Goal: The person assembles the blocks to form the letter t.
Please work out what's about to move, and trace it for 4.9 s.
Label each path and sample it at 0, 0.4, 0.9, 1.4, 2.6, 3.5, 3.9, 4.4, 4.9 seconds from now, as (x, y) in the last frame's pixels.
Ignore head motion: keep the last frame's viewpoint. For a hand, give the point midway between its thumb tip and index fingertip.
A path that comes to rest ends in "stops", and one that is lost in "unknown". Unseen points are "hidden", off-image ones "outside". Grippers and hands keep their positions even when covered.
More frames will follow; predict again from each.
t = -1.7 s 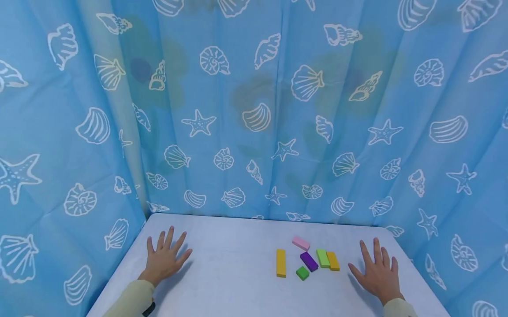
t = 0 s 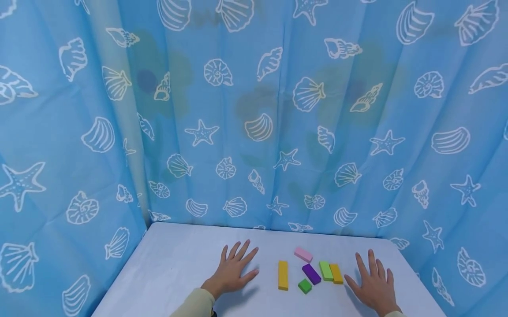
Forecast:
long yellow block: (283, 275) (283, 275) (283, 275) (283, 274) (263, 275) (247, 279) (244, 280) stops
left hand: (263, 256) (275, 259) (288, 268) (293, 273) (271, 275) (255, 280) (252, 282) stops
right hand: (351, 264) (348, 265) (348, 267) (348, 268) (336, 259) (322, 247) (311, 242) (301, 242) (296, 240)

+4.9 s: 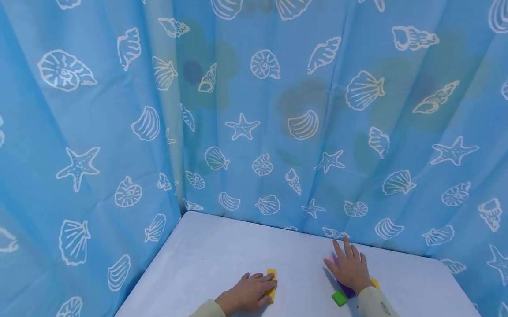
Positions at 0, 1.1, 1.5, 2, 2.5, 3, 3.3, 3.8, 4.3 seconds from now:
pink block: hidden hidden hidden (333, 262) (331, 263) (328, 262) (324, 260) (319, 259) (314, 260)
right hand: (330, 247) (324, 250) (325, 250) (333, 260) (332, 260) (332, 258) (327, 255) (321, 254) (318, 254)

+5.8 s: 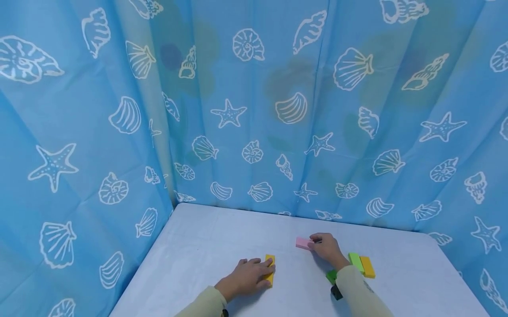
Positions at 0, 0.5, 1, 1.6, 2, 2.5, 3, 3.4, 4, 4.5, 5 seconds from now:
pink block: (305, 243) (299, 242) (297, 242) (295, 242) (291, 243) (286, 242) (280, 243) (278, 243) (271, 245) stops
right hand: (311, 238) (305, 238) (303, 238) (302, 239) (297, 239) (292, 239) (287, 238) (285, 237) (279, 240) stops

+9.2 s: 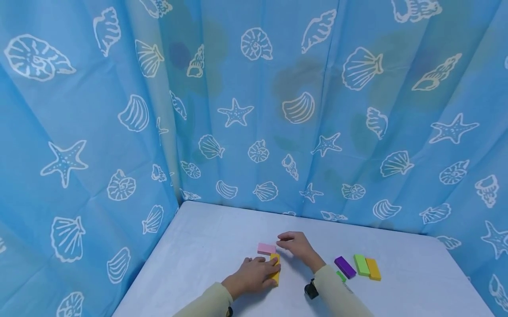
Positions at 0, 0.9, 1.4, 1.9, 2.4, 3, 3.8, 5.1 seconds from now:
purple block: (345, 267) (345, 267) (345, 267) (345, 267) (345, 267) (345, 267) (346, 268) (339, 257)
right hand: (280, 236) (285, 230) (294, 229) (309, 231) (321, 233) (337, 245) (344, 256) (339, 252)

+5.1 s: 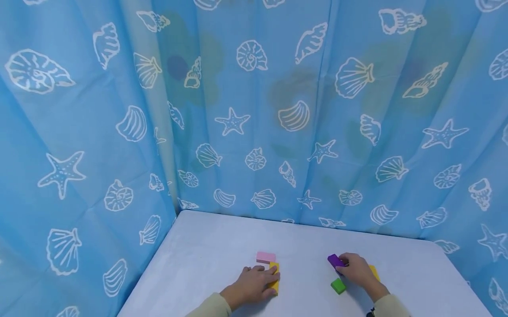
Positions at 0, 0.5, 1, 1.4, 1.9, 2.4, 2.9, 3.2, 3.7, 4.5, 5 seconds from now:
purple block: (338, 263) (334, 258) (327, 254) (324, 255) (322, 254) (316, 254) (311, 253) (307, 253) (305, 253) (295, 254) (290, 256)
right hand: (339, 259) (336, 255) (331, 251) (329, 249) (328, 250) (322, 248) (317, 248) (312, 247) (309, 248) (299, 249) (294, 251)

